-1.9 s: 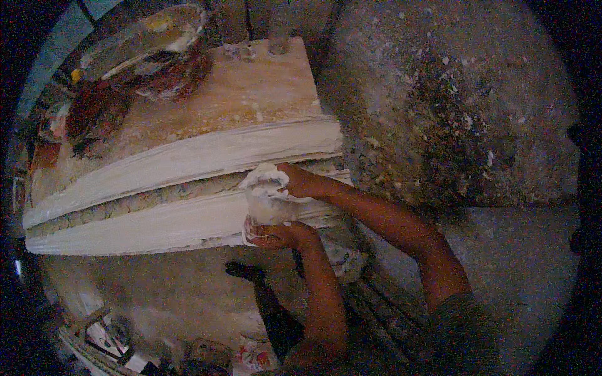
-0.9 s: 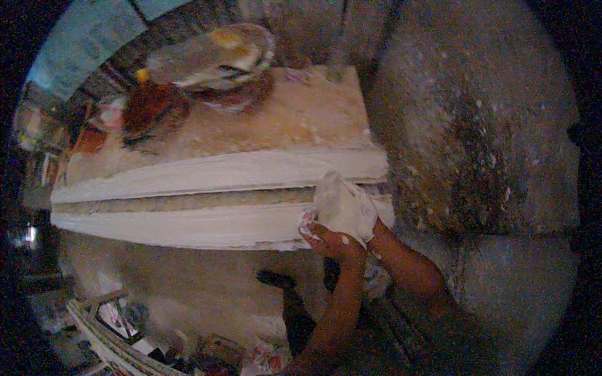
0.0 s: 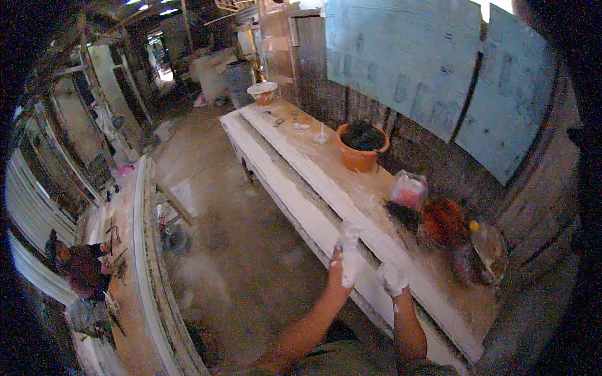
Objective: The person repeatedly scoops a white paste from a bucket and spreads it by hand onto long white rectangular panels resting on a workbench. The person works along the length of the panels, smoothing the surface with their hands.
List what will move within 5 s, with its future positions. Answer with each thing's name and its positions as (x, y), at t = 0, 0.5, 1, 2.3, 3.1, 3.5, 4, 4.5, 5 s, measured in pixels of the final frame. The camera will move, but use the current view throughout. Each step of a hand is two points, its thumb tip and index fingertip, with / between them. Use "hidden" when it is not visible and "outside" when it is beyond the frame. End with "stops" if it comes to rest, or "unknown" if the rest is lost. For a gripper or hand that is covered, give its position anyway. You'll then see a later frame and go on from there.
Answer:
plaster-coated flexible plastic scraper: (392, 278) (336, 220) (300, 177) (256, 134) (248, 119) (243, 116) (251, 111) (249, 111) (255, 105)
left hand: (338, 250)/(351, 243) (231, 221)/(238, 216) (184, 202)/(189, 198) (187, 151)/(191, 151) (204, 130)/(209, 132) (226, 117)/(230, 120) (230, 109)/(233, 112) (236, 105)/(239, 110) (244, 93)/(244, 97)
right hand: (388, 264)/(381, 263) (336, 211)/(330, 212) (292, 176)/(294, 176) (253, 136)/(258, 133) (242, 121)/(249, 119) (239, 113)/(246, 117) (246, 113)/(250, 111) (250, 111)/(256, 110) (246, 111)/(247, 111)

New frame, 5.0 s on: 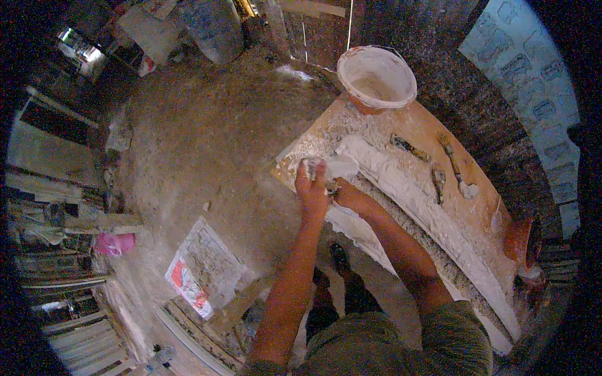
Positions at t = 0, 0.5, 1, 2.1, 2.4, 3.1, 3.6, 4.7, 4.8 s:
plaster-coated flexible plastic scraper: (339, 168) (326, 172) (340, 180) (325, 175) (328, 178) (358, 198) (402, 226) (462, 285) (466, 292)
left hand: (316, 165)/(308, 162) (279, 188)/(270, 189) (299, 181)/(293, 180) (311, 194)/(294, 187) (303, 191)/(295, 188) (342, 213)/(321, 212) (379, 238)/(367, 235) (451, 300)/(445, 296) (456, 306)/(451, 302)
right hand: (324, 197)/(319, 188) (315, 181)/(319, 168) (331, 191)/(335, 178) (327, 168)/(331, 162) (328, 170)/(330, 164) (363, 195)/(362, 191) (406, 230)/(401, 223) (461, 286)/(459, 280) (466, 290)/(465, 285)

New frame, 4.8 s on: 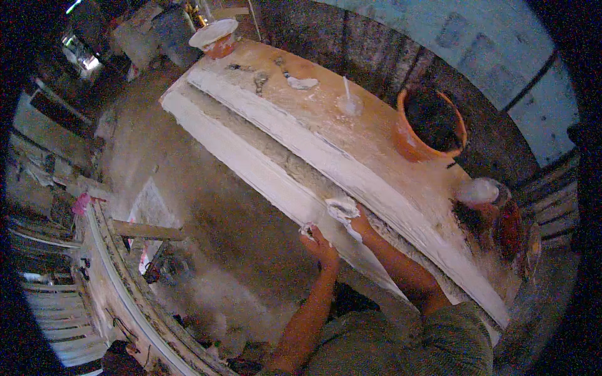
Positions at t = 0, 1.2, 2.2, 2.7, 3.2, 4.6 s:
plaster-coated flexible plastic scraper: (335, 212) (447, 280) (469, 310) (469, 319) (490, 330) (483, 339)
left hand: (313, 226)/(310, 225) (430, 294)/(418, 291) (463, 331)/(449, 327) (461, 343)/(446, 340) (455, 336)/(440, 338) (439, 357)/(439, 346)
right hand: (335, 212)/(332, 204) (452, 284)/(448, 278) (468, 307)/(466, 298) (467, 319)/(472, 303) (491, 327)/(493, 316) (492, 331)/(489, 323)

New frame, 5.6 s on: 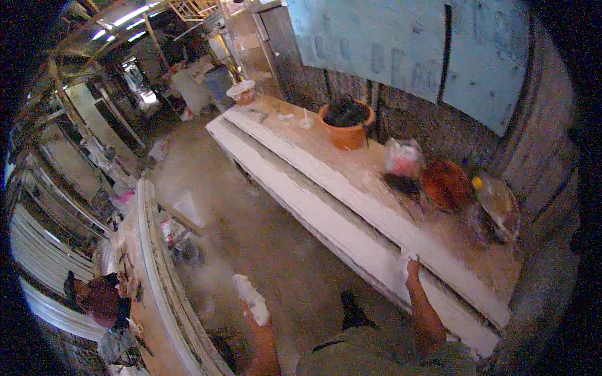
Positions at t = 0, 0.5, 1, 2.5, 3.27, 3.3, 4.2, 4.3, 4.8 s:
plaster-coated flexible plastic scraper: (406, 263) (331, 206) (293, 169) (232, 135) (223, 123) (223, 121) (232, 131) (228, 133) (222, 123)
left hand: (244, 311)/(243, 298) (196, 262)/(195, 253) (161, 203)/(163, 197) (187, 135)/(192, 134) (209, 114)/(212, 120) (209, 113)/(213, 119) (204, 124)/(204, 128) (206, 125)/(207, 129) (214, 126)/(213, 130)
right hand: (413, 254)/(411, 253) (329, 201)/(327, 202) (287, 164)/(288, 164) (228, 137)/(230, 135) (220, 127)/(221, 124) (219, 125)/(220, 122) (224, 134)/(231, 132) (224, 136)/(230, 131) (219, 121)/(221, 122)

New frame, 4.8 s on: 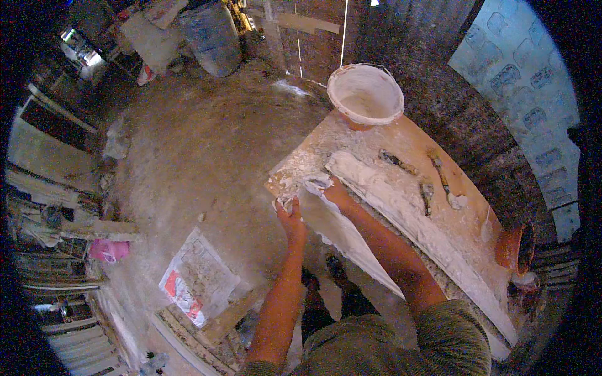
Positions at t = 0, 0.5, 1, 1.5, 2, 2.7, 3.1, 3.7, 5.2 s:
plaster-coated flexible plastic scraper: (312, 189) (313, 192) (319, 197) (348, 222) (394, 252) (444, 292) (460, 305) (485, 316) (499, 321)
left hand: (295, 198)/(280, 195) (290, 204)/(289, 199) (296, 211)/(294, 207) (329, 237)/(328, 233) (381, 271)/(377, 265) (437, 309)/(433, 305) (455, 324)/(450, 319) (478, 328)/(469, 324) (498, 332)/(492, 328)
right hand: (308, 187)/(307, 183) (314, 190)/(315, 183) (317, 198)/(318, 190) (348, 219)/(348, 212) (392, 248)/(390, 243) (442, 290)/(442, 279) (457, 302)/(460, 292) (487, 317)/(487, 310) (497, 321)/(500, 314)

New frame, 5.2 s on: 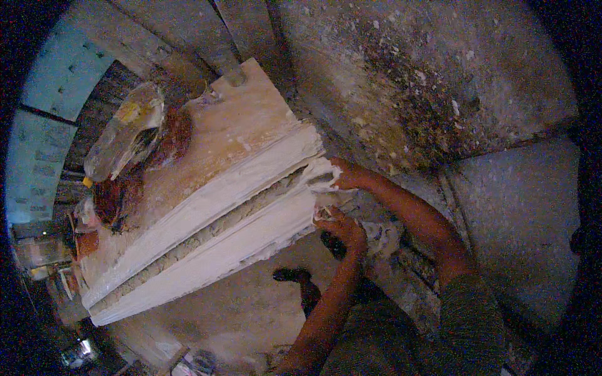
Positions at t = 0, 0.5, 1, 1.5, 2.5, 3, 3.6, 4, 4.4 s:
plaster-coated flexible plastic scraper: (325, 184) (375, 180) (398, 168) (362, 163) (149, 332) (122, 319) (118, 323) (112, 322) (110, 321)
left hand: (332, 208)/(319, 214) (384, 196)/(361, 198) (389, 186)/(364, 183) (208, 319)/(208, 310) (136, 358)/(135, 355) (109, 334)/(111, 329) (103, 342)/(106, 339) (129, 369)/(128, 366) (130, 371)/(127, 367)
right hand: (330, 186)/(323, 169) (358, 192)/(360, 178) (380, 157)/(380, 151) (360, 160)/(359, 157) (140, 326)/(144, 330) (118, 318)/(119, 315) (117, 323)/(117, 321) (114, 326)/(112, 323) (112, 324)/(108, 318)

